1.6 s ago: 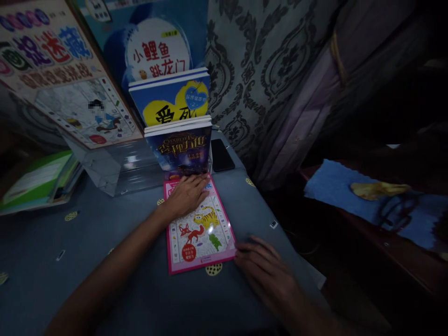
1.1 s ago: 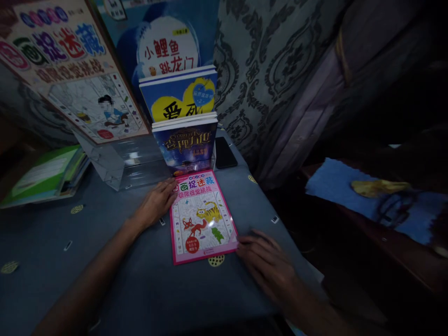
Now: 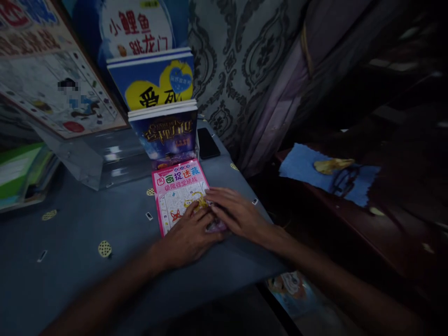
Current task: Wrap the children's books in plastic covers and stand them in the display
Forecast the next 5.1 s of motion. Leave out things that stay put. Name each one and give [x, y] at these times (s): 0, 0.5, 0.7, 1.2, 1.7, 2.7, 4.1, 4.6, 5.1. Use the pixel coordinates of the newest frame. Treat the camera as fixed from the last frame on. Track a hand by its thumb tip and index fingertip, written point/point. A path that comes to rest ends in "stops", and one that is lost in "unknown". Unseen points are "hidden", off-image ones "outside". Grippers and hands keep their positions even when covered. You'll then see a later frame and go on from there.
pink picture book with fox and tiger: [188, 202] [188, 202] [188, 202] [188, 202] [188, 202] [186, 207] outside outside [8, 69]
left hand: [217, 240]/[230, 233] [214, 239]/[231, 233] [215, 238]/[230, 233] [215, 242]/[224, 235] [195, 216]/[194, 201] [161, 191]/[157, 175] unknown
right hand: [213, 208]/[202, 200] [191, 180]/[189, 166] [191, 180]/[190, 166] [203, 203]/[196, 186] [211, 221]/[203, 201] [192, 194]/[191, 179] [67, 146]/[76, 157] [44, 55]/[50, 68] [67, 64]/[49, 56]

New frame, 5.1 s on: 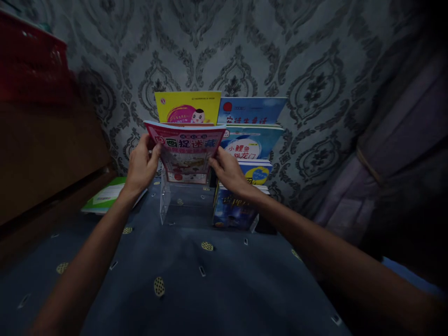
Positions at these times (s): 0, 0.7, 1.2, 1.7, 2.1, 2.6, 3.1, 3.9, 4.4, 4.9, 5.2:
green picture book: [106, 195] [106, 195] [106, 195] [106, 195] [106, 195] [106, 195] [106, 195] [114, 192] [113, 196] [119, 233] [127, 248]
left hand: [163, 142]/[161, 142] [164, 150]/[162, 145] [166, 148]/[165, 150] [166, 150]/[166, 152] [165, 152]/[165, 155] [167, 154]/[166, 155] [168, 161]/[165, 156] [129, 210]/[123, 197] [110, 216]/[120, 207] [130, 255]/[135, 254] [148, 275]/[144, 273]
right hand: [209, 159]/[203, 154] [207, 162]/[205, 139] [203, 163]/[202, 150] [200, 167]/[197, 158] [199, 169]/[195, 157] [198, 170]/[193, 158] [199, 174]/[195, 162] [200, 267]/[189, 255] [208, 288]/[195, 278] stops

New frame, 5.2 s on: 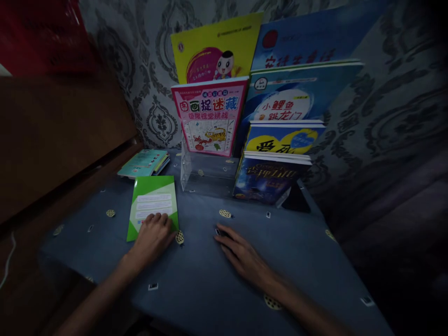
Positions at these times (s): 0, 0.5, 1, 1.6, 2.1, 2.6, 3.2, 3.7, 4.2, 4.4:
green picture book: [153, 205] [157, 212] [159, 219] [185, 246] [233, 264] [241, 267] [247, 252] [245, 252] [241, 249] [244, 250]
left hand: [171, 228]/[168, 226] [155, 209]/[151, 197] [156, 220]/[154, 206] [178, 244]/[184, 221] [220, 253]/[234, 239] [227, 270]/[228, 248] [232, 245]/[241, 231] [232, 244]/[242, 227] [237, 247]/[238, 227] [225, 239]/[224, 222]
right hand: [222, 246]/[212, 238] [223, 247]/[212, 238] [222, 246]/[211, 238] [219, 258]/[209, 248] [221, 258]/[211, 247] [218, 252]/[215, 228] [227, 239]/[229, 216] [259, 245]/[262, 224] [263, 244]/[266, 227] [262, 245]/[265, 226]

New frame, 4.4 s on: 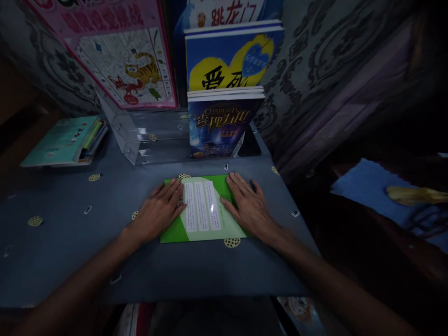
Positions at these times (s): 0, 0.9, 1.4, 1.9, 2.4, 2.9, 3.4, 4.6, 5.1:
left hand: [186, 205]/[185, 187] [219, 199]/[220, 182] [241, 203]/[250, 192] [249, 240]/[263, 233] [237, 241]/[250, 223] [165, 189]/[174, 182] [158, 187]/[169, 181] stops
right hand: [222, 197]/[224, 178] [252, 171]/[241, 161] [252, 170]/[240, 162] [249, 172]/[239, 162] [239, 184]/[232, 171] [229, 188]/[222, 179] [170, 205]/[163, 196] [174, 245]/[158, 242] [194, 254]/[175, 251]

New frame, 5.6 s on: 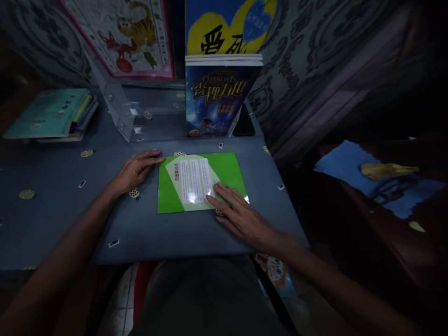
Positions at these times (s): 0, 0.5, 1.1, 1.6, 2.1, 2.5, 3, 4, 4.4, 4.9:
green picture book: [201, 182] [201, 182] [198, 196] [184, 214] [201, 169] [228, 168] [200, 184] [205, 182] stops
left hand: [154, 164]/[165, 159] [167, 163]/[172, 159] [183, 168]/[172, 171] [184, 180]/[189, 175] [178, 142]/[189, 150] [195, 146]/[190, 156] [193, 154]/[187, 157] [207, 171]/[212, 160] [236, 192]/[246, 185] [237, 200]/[250, 195]
right hand: [217, 215]/[205, 197] [223, 212]/[216, 191] [203, 225]/[202, 194] [198, 244]/[187, 205] [232, 194]/[219, 171] [248, 168]/[227, 161] [245, 177]/[243, 166] [227, 154]/[215, 144] [227, 152]/[216, 141] [224, 156]/[214, 146]

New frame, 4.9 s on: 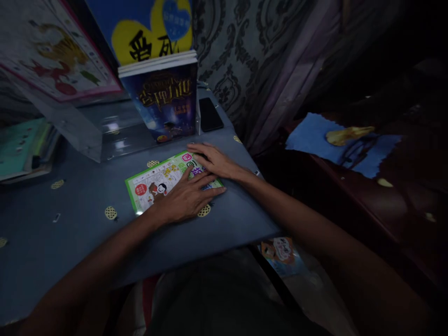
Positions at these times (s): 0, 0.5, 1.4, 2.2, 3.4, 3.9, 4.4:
left hand: [213, 198]/[225, 190] [153, 186]/[163, 174] [130, 180]/[141, 174] [131, 180]/[141, 173] [129, 180]/[141, 174] [136, 179]/[148, 172] [181, 208]/[205, 205]
right hand: [192, 157]/[182, 149] [191, 162]/[181, 151] [136, 195]/[130, 192] [147, 234]/[134, 233] [179, 231]/[161, 232] [222, 201]/[207, 193] [222, 199]/[209, 194]

